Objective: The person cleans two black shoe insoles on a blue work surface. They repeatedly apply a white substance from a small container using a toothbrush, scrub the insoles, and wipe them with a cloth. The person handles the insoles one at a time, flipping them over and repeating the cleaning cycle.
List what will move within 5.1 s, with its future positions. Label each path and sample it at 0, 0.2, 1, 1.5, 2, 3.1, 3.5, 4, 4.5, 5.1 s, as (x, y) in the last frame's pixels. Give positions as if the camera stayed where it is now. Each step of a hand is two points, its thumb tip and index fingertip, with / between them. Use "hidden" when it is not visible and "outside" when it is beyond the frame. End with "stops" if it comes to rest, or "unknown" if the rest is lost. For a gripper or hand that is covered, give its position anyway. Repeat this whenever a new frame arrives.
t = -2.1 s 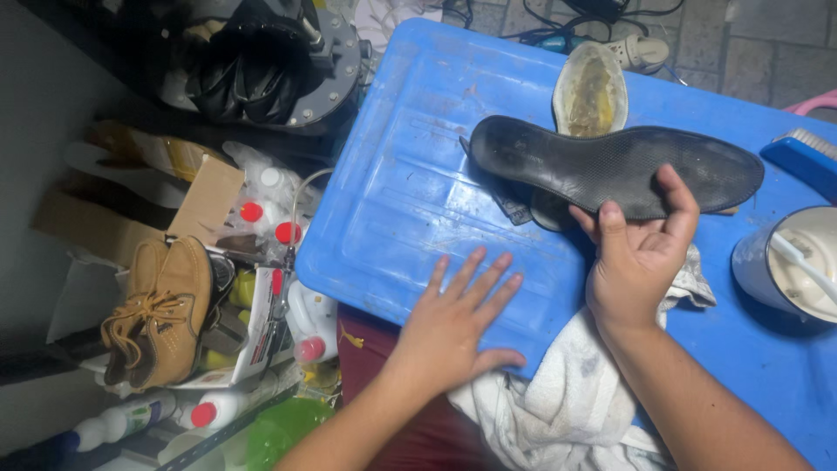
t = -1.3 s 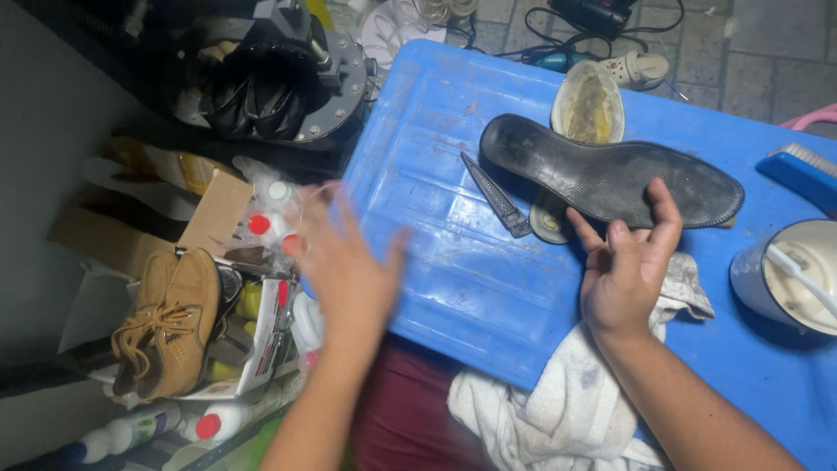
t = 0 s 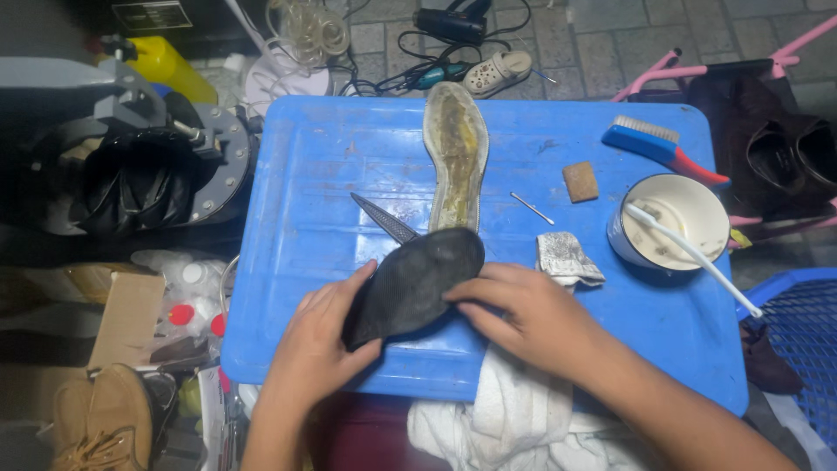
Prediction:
black insole: (405, 288) (400, 306) (405, 314) (405, 314) (405, 314) (447, 264) (451, 275) stops
beige stained insole: (456, 165) (456, 165) (456, 165) (456, 165) (429, 149) stops
dark pointed blade tool: (390, 224) (390, 224) (325, 195) (313, 198) stops
white toothbrush: (696, 255) (696, 255) (699, 239) (705, 234) (721, 203) (657, 237) (526, 250) (534, 260) (542, 262) (524, 262)
left hand: (377, 345)/(367, 262) (385, 360)/(389, 284) (288, 216)/(288, 202) (422, 212)/(399, 210) (391, 221)/(376, 207) (465, 301)/(450, 255) (470, 320)/(450, 297) (470, 317)/(428, 310) (465, 317)/(431, 319) (457, 320)/(432, 320)
right hand: (466, 317)/(453, 296) (530, 320)/(536, 278) (699, 253)/(708, 227) (713, 245)/(721, 227) (735, 215)/(731, 207) (671, 262)/(673, 232) (536, 271)/(528, 257) (544, 279)/(540, 271) (550, 281)/(546, 271) (535, 285)/(528, 267)

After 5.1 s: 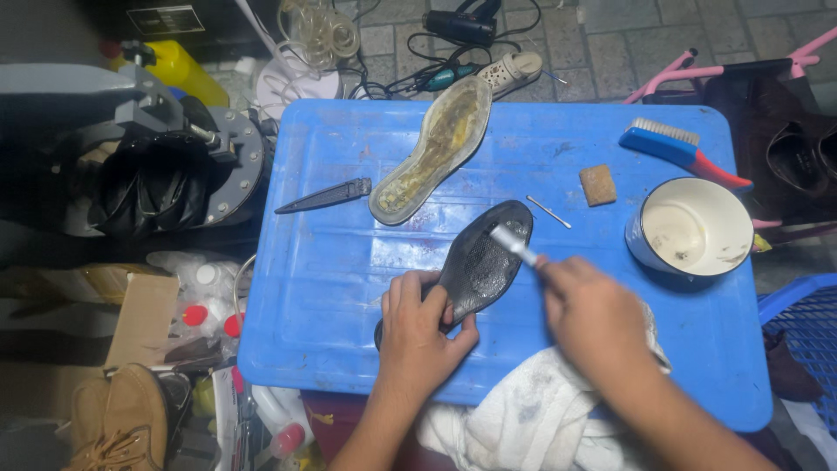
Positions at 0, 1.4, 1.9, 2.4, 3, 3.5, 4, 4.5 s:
black insole: (463, 275) (465, 272) (479, 285) (477, 280) stops
white toothbrush: (536, 262) (658, 244) (690, 244) (581, 267) (512, 275) (565, 246) (515, 299) (501, 295)
right hand: (547, 285)/(540, 267) (674, 268)/(681, 246) (701, 251)/(702, 240) (590, 286)/(590, 268) (518, 291)/(513, 277) (568, 261)/(569, 252) (521, 314)/(522, 309) (504, 308)/(502, 299)

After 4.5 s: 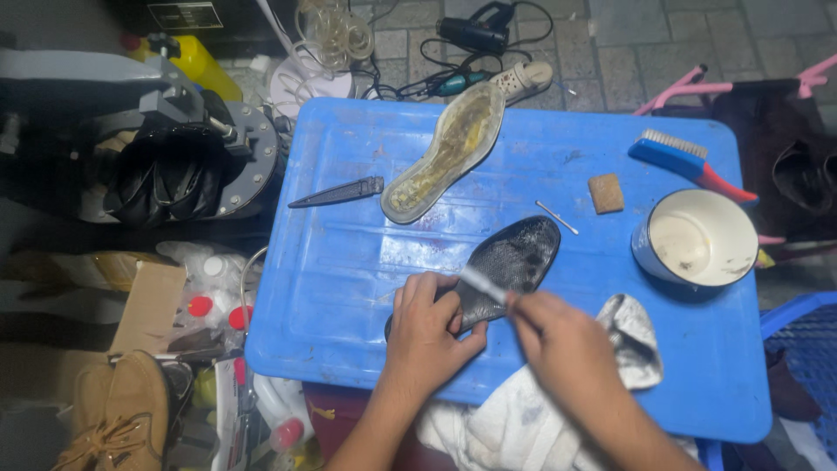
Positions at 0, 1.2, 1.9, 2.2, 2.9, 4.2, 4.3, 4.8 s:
white toothbrush: (507, 298) (533, 330) (559, 279) (555, 270) (538, 299) (715, 242) (732, 252) (728, 238)
right hand: (511, 312)/(509, 303) (538, 344)/(543, 337) (564, 294)/(564, 286) (560, 291)/(555, 276) (544, 320)/(539, 309) (714, 268)/(727, 245) (735, 266)/(745, 249) (736, 250)/(742, 240)

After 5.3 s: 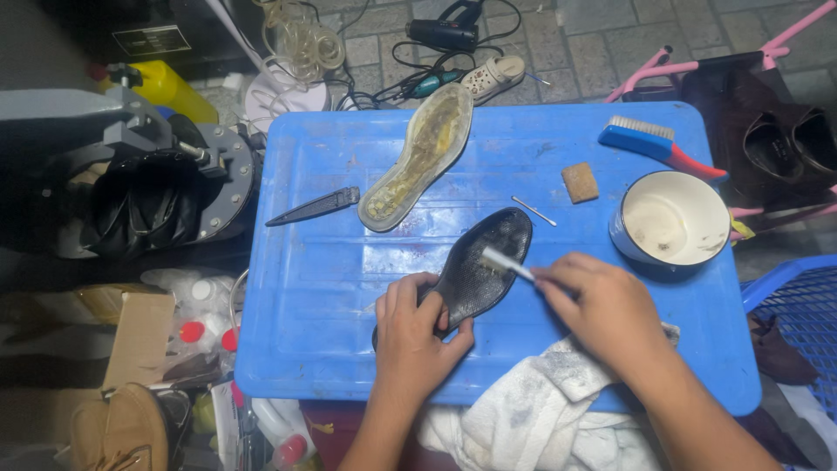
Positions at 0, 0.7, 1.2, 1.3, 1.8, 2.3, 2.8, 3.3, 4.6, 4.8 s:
black insole: (462, 279) (459, 280) (460, 282) (459, 282) (461, 282) (459, 281) (458, 280) (458, 280) (391, 279) (366, 274)
white toothbrush: (534, 276) (547, 267) (509, 285) (496, 289) (532, 245) (530, 255) (515, 274) (526, 292) (495, 246) (495, 246)
left hand: (467, 324)/(437, 328) (464, 322)/(436, 325) (461, 321)/(435, 300) (462, 323)/(435, 302) (463, 323)/(436, 302) (463, 323)/(436, 306) (462, 322)/(435, 305) (462, 322)/(435, 309) (406, 314)/(374, 317) (382, 314)/(342, 324)
right hand: (548, 281)/(546, 267) (545, 287)/(546, 280) (519, 297)/(521, 287) (502, 298)/(505, 290) (537, 268)/(530, 250) (537, 276)/(529, 262) (525, 299)/(518, 284) (538, 320)/(531, 305) (584, 329)/(632, 333) (583, 317)/(600, 307)

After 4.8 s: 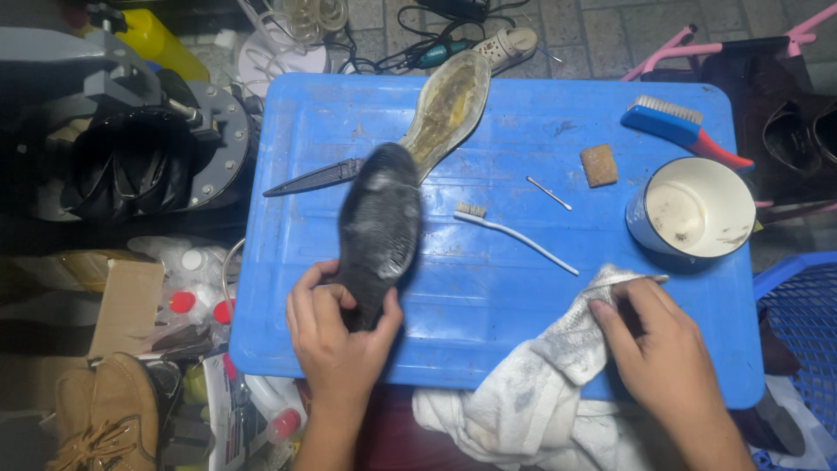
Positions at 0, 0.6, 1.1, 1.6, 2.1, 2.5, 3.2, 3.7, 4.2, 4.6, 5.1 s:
black insole: (375, 249) (420, 293) (416, 292) (413, 289) (413, 286) (420, 288) stops
stained white cloth: (543, 373) (470, 391) (478, 404) (465, 411) (477, 408) (499, 376) (477, 414) (496, 406) (494, 405) (538, 401) (540, 388)
left hand: (390, 292)/(349, 300) (418, 339)/(386, 325) (411, 339)/(392, 312) (413, 337)/(388, 320) (414, 338)/(381, 333) (415, 340)/(378, 339) (416, 339)/(377, 338) (415, 340)/(375, 338) (417, 338)/(377, 336) (395, 311)/(383, 302) (432, 268)/(426, 250)
right hand: (598, 306)/(617, 296) (433, 309)/(441, 245) (458, 354)/(437, 305) (423, 347)/(424, 291) (448, 338)/(433, 288) (499, 293)/(498, 239) (470, 367)/(435, 318) (467, 335)/(437, 283) (480, 338)/(449, 301) (537, 349)/(539, 343) (481, 263)/(516, 255)

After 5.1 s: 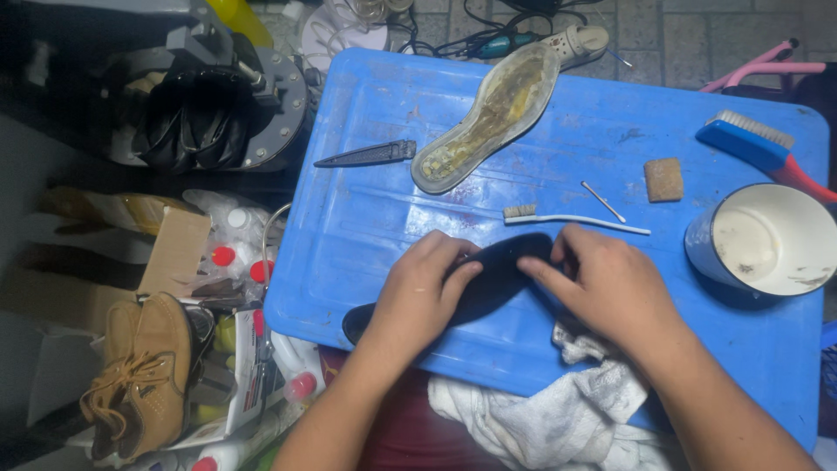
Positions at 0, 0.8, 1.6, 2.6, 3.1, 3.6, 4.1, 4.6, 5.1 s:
black insole: (460, 285) (498, 282) (460, 289) (452, 272) (486, 287) (515, 285) (515, 285) (501, 273) (505, 250)
white toothbrush: (577, 218) (577, 218) (577, 218) (670, 216) outside outside outside outside (586, 276)
left hand: (479, 266)/(474, 245) (402, 233)/(419, 263) (453, 200)/(438, 208) (438, 320)/(434, 276) (566, 313)/(545, 238) (524, 167)/(577, 235) (561, 218)/(561, 221) (470, 329)/(462, 233) (499, 313)/(459, 238)
right hand: (528, 267)/(566, 263) (535, 277)/(507, 263) (520, 306)/(501, 269) (676, 236)/(671, 214) (807, 274)/(816, 254) (811, 271)/(813, 249) (802, 274)/(806, 248) (827, 256)/(833, 223) (562, 285)/(547, 258)

